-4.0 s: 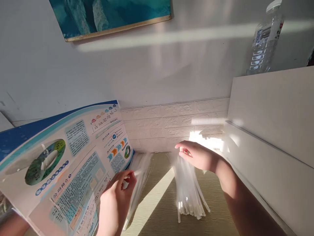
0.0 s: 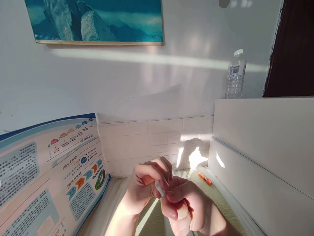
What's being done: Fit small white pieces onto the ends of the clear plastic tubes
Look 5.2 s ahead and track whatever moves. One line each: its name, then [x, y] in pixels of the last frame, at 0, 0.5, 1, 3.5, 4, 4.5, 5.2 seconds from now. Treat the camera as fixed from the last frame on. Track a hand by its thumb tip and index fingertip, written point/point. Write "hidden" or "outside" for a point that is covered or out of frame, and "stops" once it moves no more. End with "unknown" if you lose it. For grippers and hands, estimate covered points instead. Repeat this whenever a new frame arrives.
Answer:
clear plastic tube with white tip: [160, 189] [160, 193] [160, 198] [151, 161] [169, 167] [181, 172] [177, 175]

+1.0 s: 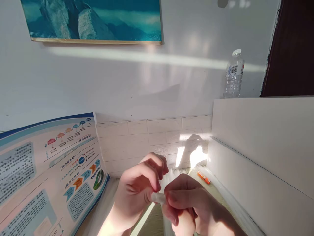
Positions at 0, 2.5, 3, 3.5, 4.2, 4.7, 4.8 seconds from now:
clear plastic tube with white tip: [158, 197] [150, 161] [168, 166] [180, 171] [176, 174] [167, 178] [167, 184]
left hand: [164, 192]/[157, 199] [149, 162]/[150, 159] [168, 165]/[174, 164] [173, 171]/[181, 176] [172, 174]/[178, 176] [165, 164]/[168, 176] [165, 165]/[168, 176]

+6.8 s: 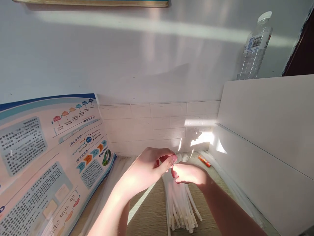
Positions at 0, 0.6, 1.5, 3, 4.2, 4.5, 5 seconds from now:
clear plastic tube with white tip: [174, 167] [179, 191] hidden hidden hidden hidden hidden
clear plastic tube with white tip: hidden hidden hidden [178, 131] [180, 136] [180, 136] [180, 143]
left hand: [176, 155]/[173, 171] [145, 162]/[146, 167] [106, 234]/outside [179, 133]/[177, 134] [178, 135]/[180, 140] [178, 138]/[181, 142] [169, 146]/[181, 144]
right hand: [180, 182]/[183, 179] [183, 174]/[184, 172] [181, 174]/[186, 171] [182, 136]/[181, 146] [185, 133]/[190, 149] [186, 133]/[191, 150] [180, 142]/[189, 156]

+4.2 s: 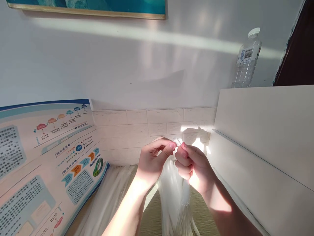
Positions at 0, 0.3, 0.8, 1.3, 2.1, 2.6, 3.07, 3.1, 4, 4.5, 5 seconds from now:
clear plastic tube with white tip: [178, 146] [177, 147] [177, 154] [181, 162] [176, 154] [170, 155] [167, 155] [167, 154] [172, 159] [175, 161] [171, 161]
left hand: [176, 145]/[177, 150] [175, 149]/[179, 152] [165, 158]/[178, 156] [177, 178]/[191, 175] [164, 160]/[181, 161] [164, 156]/[172, 162] [167, 155]/[168, 157] [168, 155]/[169, 157] [160, 156]/[174, 164] [159, 157]/[178, 160] [170, 159]/[173, 166]
right hand: [183, 143]/[188, 160] [183, 143]/[189, 161] [177, 153]/[186, 168] [177, 162]/[189, 182] [176, 157]/[177, 174] [172, 158]/[176, 171] [176, 164]/[174, 171] [176, 164]/[174, 171] [178, 167]/[179, 178] [184, 167]/[180, 172] [181, 164]/[184, 173]

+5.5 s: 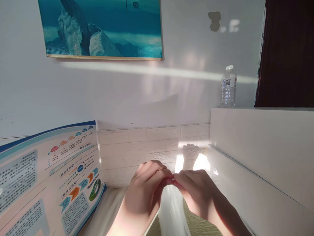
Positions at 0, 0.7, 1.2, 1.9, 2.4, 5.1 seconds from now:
clear plastic tube with white tip: [173, 178] [169, 191] [170, 182] [171, 174] [174, 179] hidden
left hand: [166, 176]/[174, 182] [163, 188]/[162, 210] [174, 192]/[169, 195] [169, 177]/[172, 182] [169, 182]/[177, 181] outside
right hand: [177, 182]/[179, 190] [179, 187]/[176, 197] [180, 181]/[178, 190] [171, 182]/[165, 188] [176, 179]/[169, 180] unknown

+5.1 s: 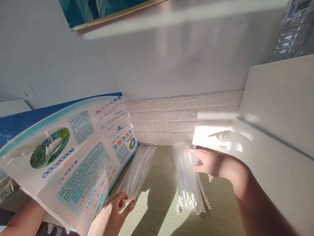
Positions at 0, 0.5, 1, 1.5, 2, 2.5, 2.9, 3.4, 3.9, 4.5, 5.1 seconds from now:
clear plastic tube with white tip: hidden hidden [128, 190] [160, 161] [188, 122] [193, 122] [186, 133] [184, 137] [185, 130] [183, 128] [180, 129]
left hand: [132, 197]/[128, 201] [129, 195]/[123, 205] [123, 188]/[121, 192] [158, 164]/[158, 164] [191, 122]/[190, 127] [188, 131]/[184, 132] [182, 132]/[188, 138] [182, 132]/[186, 139] [173, 133]/[188, 134] [187, 129]/[186, 127] [182, 130]/[182, 130]

